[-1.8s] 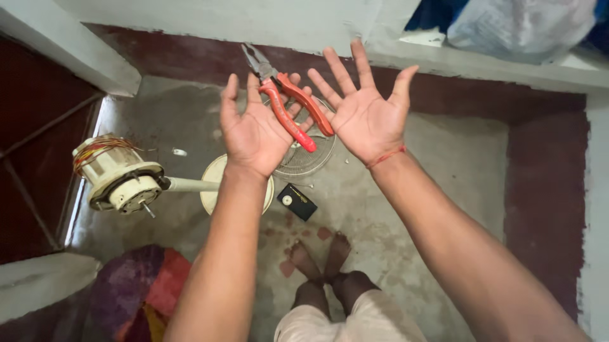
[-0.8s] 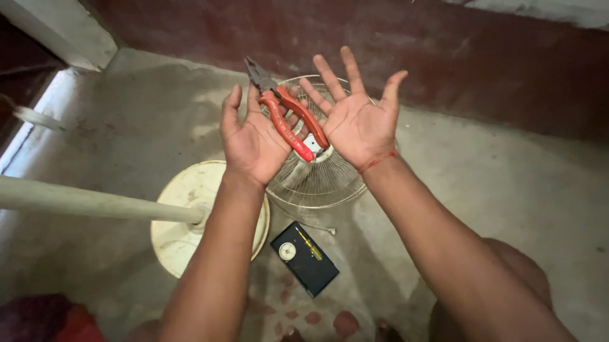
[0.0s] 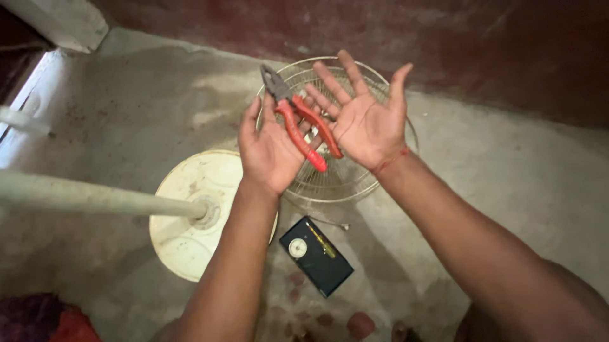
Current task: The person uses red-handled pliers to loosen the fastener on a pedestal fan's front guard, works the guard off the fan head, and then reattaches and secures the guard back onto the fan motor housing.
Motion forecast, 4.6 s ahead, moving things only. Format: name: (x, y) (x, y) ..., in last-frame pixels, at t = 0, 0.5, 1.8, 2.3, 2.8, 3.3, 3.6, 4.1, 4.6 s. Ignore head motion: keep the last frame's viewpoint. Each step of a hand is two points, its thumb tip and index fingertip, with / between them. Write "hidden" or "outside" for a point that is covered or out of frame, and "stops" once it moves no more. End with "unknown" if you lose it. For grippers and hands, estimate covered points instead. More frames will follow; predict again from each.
red-handled pliers: (297, 116) (316, 119) (289, 185) (298, 203) (302, 206) (291, 202) (270, 196) (196, 60) hidden
cream wire fan guard with open center ring: (328, 129) (328, 129) (328, 129) (328, 129) (343, 117) (351, 67) outside hidden hidden
left hand: (253, 101)/(277, 85) (275, 102)/(299, 88) (282, 161)/(285, 159) (287, 176)/(272, 170) (296, 174)/(291, 177) (285, 169)/(280, 156) (266, 171)/(255, 141) outside unknown
right hand: (414, 64)/(340, 50) (439, 77)/(367, 56) (389, 109)/(351, 108) (340, 183)/(345, 169) (374, 164)/(388, 155) (388, 150)/(383, 141) (438, 86)/(435, 82) outside unknown

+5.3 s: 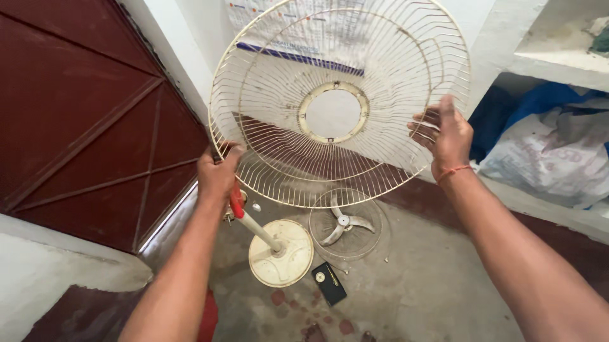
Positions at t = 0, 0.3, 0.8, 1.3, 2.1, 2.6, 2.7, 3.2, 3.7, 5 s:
red-handled pliers: (234, 195) (245, 214) (244, 243) (205, 278) (172, 282) (173, 272) (172, 271) (176, 273) (183, 280) (187, 288)
cream wire fan guard with open center ring: (334, 111) (328, 153) (314, 174) (271, 204) (227, 222) (228, 220) (228, 219) (226, 215) stops
left hand: (241, 148)/(237, 145) (246, 178)/(249, 175) (240, 213)/(241, 208) (201, 245)/(198, 241) (174, 251)/(171, 251) (175, 244)/(172, 244) (176, 243)/(172, 244) (182, 248)/(181, 249) (186, 253)/(185, 253) (189, 257)/(186, 258)
right hand: (448, 101)/(431, 109) (388, 108)/(414, 78) (381, 112)/(380, 103) (337, 156)/(330, 146) (297, 189)/(292, 184) (299, 197)/(294, 190) (299, 196)/(295, 189) (295, 191)/(290, 183) (286, 185)/(279, 178) (282, 175)/(274, 170)

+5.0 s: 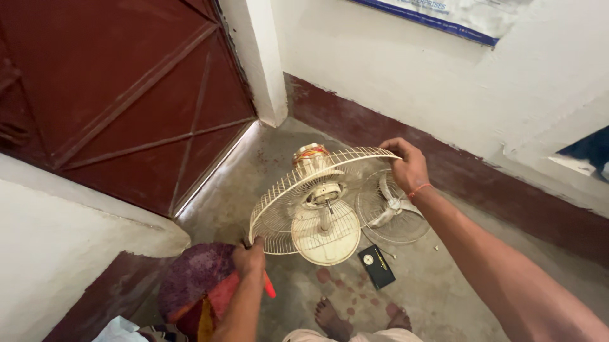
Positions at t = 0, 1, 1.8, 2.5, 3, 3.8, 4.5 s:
red-handled pliers: (259, 269) (246, 216) (247, 211) (247, 214) (247, 218) (248, 215) (251, 213)
left hand: (261, 236)/(254, 235) (264, 212)/(250, 206) (260, 208)/(249, 200) (262, 210)/(251, 203) (261, 216)/(249, 206) (263, 213)/(248, 207) (262, 210)/(251, 202)
right hand: (389, 158)/(382, 150) (388, 159)/(380, 151) (390, 162)/(379, 151) (383, 155)/(376, 147) (385, 158)/(374, 148) (387, 159)/(402, 141) (330, 155)/(329, 158)

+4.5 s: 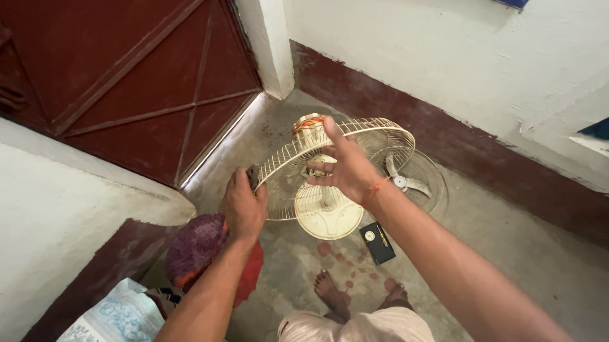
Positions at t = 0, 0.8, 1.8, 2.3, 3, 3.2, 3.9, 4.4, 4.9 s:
red-handled pliers: (249, 182) (234, 187) (267, 140) (269, 152) (277, 152) (287, 154) stops
left hand: (261, 180)/(249, 171) (261, 155)/(262, 159) (304, 155)/(308, 154) (305, 166)/(318, 150) (312, 168)/(317, 154) (307, 165)/(316, 151) (315, 170)/(314, 156) (315, 165)/(314, 154) (313, 142)/(313, 145)
right hand: (330, 124)/(330, 129) (335, 122)/(321, 124) (340, 128)/(320, 134) (350, 129)/(330, 136) (354, 135)/(338, 141) (355, 138)/(341, 144) (354, 139)/(339, 144) (355, 137)/(340, 140) (351, 133)/(334, 137)

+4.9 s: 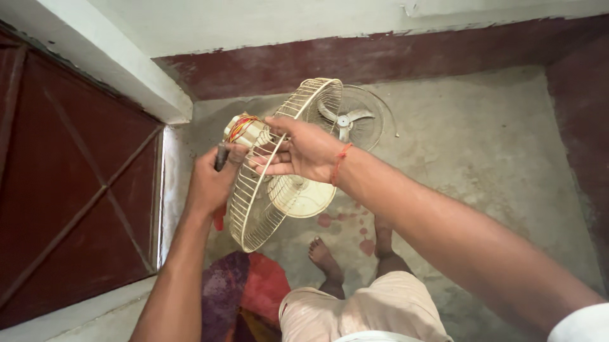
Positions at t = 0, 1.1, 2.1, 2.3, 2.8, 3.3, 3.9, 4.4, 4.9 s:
red-handled pliers: (221, 181) (232, 178) (258, 195) (249, 197) (223, 234) (224, 244) (235, 244) stops
cream wire fan guard with open center ring: (282, 163) (281, 164) (292, 170) (286, 170) (287, 171) (283, 167) stops
left hand: (241, 152)/(244, 154) (262, 170)/(242, 152) (293, 186)/(269, 164) (279, 187)/(254, 166) (244, 222)/(230, 201) (244, 232)/(227, 207) (256, 234)/(238, 208) (255, 235)/(237, 210) (248, 234)/(233, 207)
right hand: (270, 120)/(257, 134) (333, 93)/(339, 95) (349, 100)/(340, 94) (345, 91)/(337, 86) (331, 90)/(317, 89) (324, 86)/(310, 79) stops

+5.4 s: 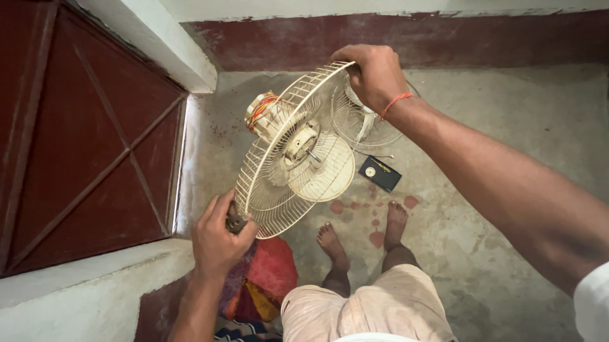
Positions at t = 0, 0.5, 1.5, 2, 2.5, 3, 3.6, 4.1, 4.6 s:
red-handled pliers: (234, 223) (236, 227) (206, 206) hidden hidden hidden (256, 147) (238, 155) (246, 143)
left hand: (248, 217)/(236, 188) (251, 219)/(235, 189) (222, 183)/(223, 174) (273, 155)/(272, 140) (279, 151)/(278, 133) (279, 153)/(277, 134) (280, 152)/(272, 140) (270, 134)/(265, 133) (286, 164)/(271, 119)
right hand: (350, 64)/(334, 55) (349, 67)/(335, 58) (359, 78)/(341, 65) (370, 75)/(352, 60) (366, 71)/(352, 53) (387, 64)/(364, 46) (381, 69)/(364, 54) (377, 71)/(358, 51) (369, 67)/(359, 49)

